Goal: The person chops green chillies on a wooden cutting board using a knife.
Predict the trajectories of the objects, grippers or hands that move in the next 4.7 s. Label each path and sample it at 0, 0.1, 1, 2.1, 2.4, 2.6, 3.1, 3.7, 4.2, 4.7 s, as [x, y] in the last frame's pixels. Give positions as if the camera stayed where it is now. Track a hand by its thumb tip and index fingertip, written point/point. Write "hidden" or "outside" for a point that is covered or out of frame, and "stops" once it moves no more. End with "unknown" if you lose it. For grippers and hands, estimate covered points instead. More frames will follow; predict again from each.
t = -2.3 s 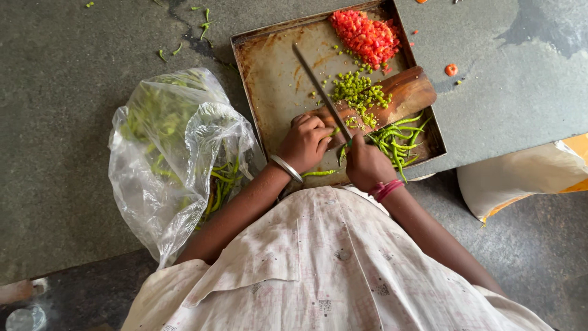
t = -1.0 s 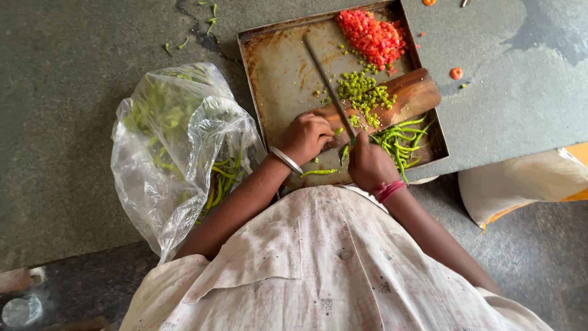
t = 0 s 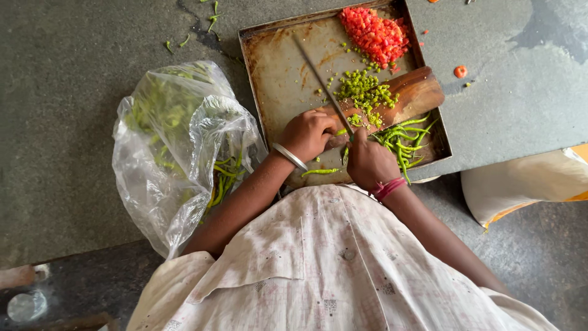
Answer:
long knife with green handle: [327, 92] [328, 95] [342, 91] [337, 86] [338, 87] [339, 97] [334, 97] [329, 98] [379, 67] [342, 79]
left hand: [331, 136]/[332, 133] [333, 138]/[331, 134] [330, 140]/[336, 135] [335, 136]/[339, 131] [335, 137]/[337, 131] [335, 137]/[338, 131] [333, 137]/[337, 132] [331, 135]/[333, 125] [332, 133]/[333, 124] [334, 132]/[333, 116]
right hand: [351, 148]/[360, 143] [351, 144]/[361, 142] [360, 145]/[372, 140] [356, 145]/[367, 142] [359, 145]/[369, 141] [359, 145]/[369, 140] [357, 146]/[366, 142] [351, 149]/[362, 144] [380, 130]/[390, 127] [363, 143]/[373, 140]

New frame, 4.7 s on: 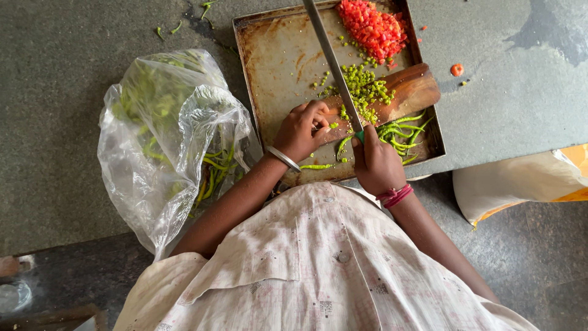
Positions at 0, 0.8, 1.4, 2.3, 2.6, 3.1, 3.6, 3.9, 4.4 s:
long knife with green handle: [337, 75] [322, 80] [328, 86] [318, 93] [318, 91] [332, 88] [341, 100] [345, 95] [346, 109]
green chilli: [316, 166] [316, 166] [316, 166] [316, 166] [316, 166] [316, 166] [316, 166] [316, 166] [329, 163]
left hand: [325, 129]/[325, 113] [325, 128]/[325, 114] [326, 128]/[327, 116] [326, 128]/[327, 117] [326, 128]/[327, 116] [328, 129]/[326, 117] [302, 100]/[303, 88] [245, 45]/[227, 19] [330, 159]/[329, 156]
right hand: [354, 142]/[364, 140] [342, 142]/[353, 138] [344, 142]/[357, 137] [339, 143]/[352, 140] [338, 145]/[351, 140] [351, 137]/[362, 135] [360, 150]/[368, 148] [364, 145]/[372, 144] [362, 144]/[372, 139]

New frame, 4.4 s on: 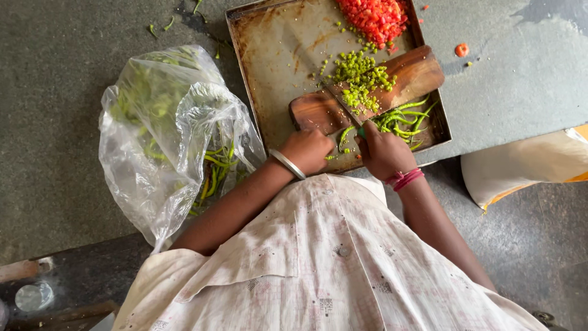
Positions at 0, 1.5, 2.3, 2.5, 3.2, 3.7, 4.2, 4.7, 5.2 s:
long knife with green handle: [341, 101] [334, 99] [320, 83] [326, 95] [330, 95] [320, 95] [323, 96] [323, 95] [315, 90]
green chilli: [326, 157] [323, 122] [325, 122] [328, 121] [325, 120] [322, 121] [323, 121] [324, 118] [320, 124]
left hand: [327, 153]/[326, 150] [318, 124]/[316, 124] [330, 123]/[329, 120] [329, 123]/[328, 120] [329, 124]/[324, 119] [325, 122]/[325, 118] [325, 123]/[324, 117] [326, 121]/[325, 117] [327, 124]/[321, 120]
right hand: [359, 136]/[369, 130] [360, 145]/[370, 141] [348, 141]/[358, 131] [353, 141]/[362, 136] [358, 140]/[366, 135] [343, 142]/[353, 141] [350, 141]/[360, 138] [350, 138]/[359, 139] [341, 140]/[350, 139]

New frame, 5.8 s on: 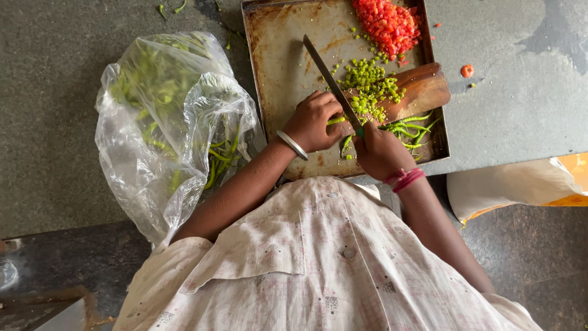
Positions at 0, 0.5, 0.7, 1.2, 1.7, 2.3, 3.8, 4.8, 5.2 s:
long knife with green handle: [336, 92] [334, 79] [336, 93] [339, 92] [338, 91] [332, 77] [334, 84] stops

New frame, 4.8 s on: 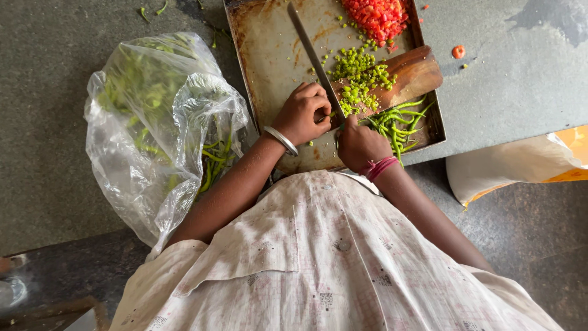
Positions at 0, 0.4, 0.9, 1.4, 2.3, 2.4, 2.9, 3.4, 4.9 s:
long knife with green handle: [321, 72] [319, 75] [326, 89] [318, 71] [325, 90] [320, 77] [324, 84] [323, 78] [322, 89]
left hand: [327, 117]/[323, 114] [326, 119]/[324, 116] [326, 117]/[324, 114] [328, 116]/[325, 113] [328, 119]/[325, 114] [328, 119]/[328, 114] [328, 118]/[325, 116] [328, 120]/[325, 116] [300, 93]/[298, 91]

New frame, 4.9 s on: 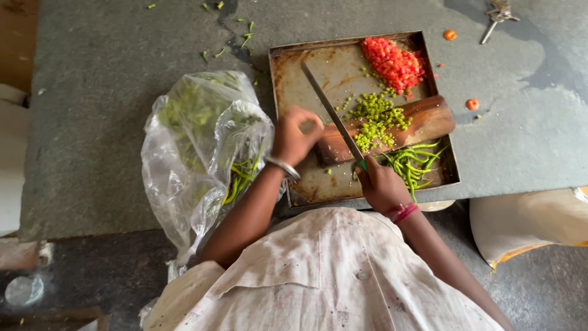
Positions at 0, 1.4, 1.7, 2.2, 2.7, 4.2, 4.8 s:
long knife with green handle: [337, 121] [360, 126] [358, 116] [361, 127] [356, 122] [357, 114] [353, 108]
green chilli: hidden [345, 158] [349, 158] [340, 140] [353, 135] [357, 135] [361, 137]
left hand: [317, 124]/[316, 123] [335, 169]/[334, 162] [337, 166]/[337, 156] [327, 147]/[330, 141] [344, 140]/[343, 134] [356, 140]/[355, 138] [357, 140]/[355, 142]
right hand: [359, 170]/[364, 167] [402, 158]/[402, 148] [406, 153]/[405, 143] [403, 157]/[403, 151] [393, 158]/[395, 149] [376, 164]/[386, 162] [377, 154]/[388, 152]

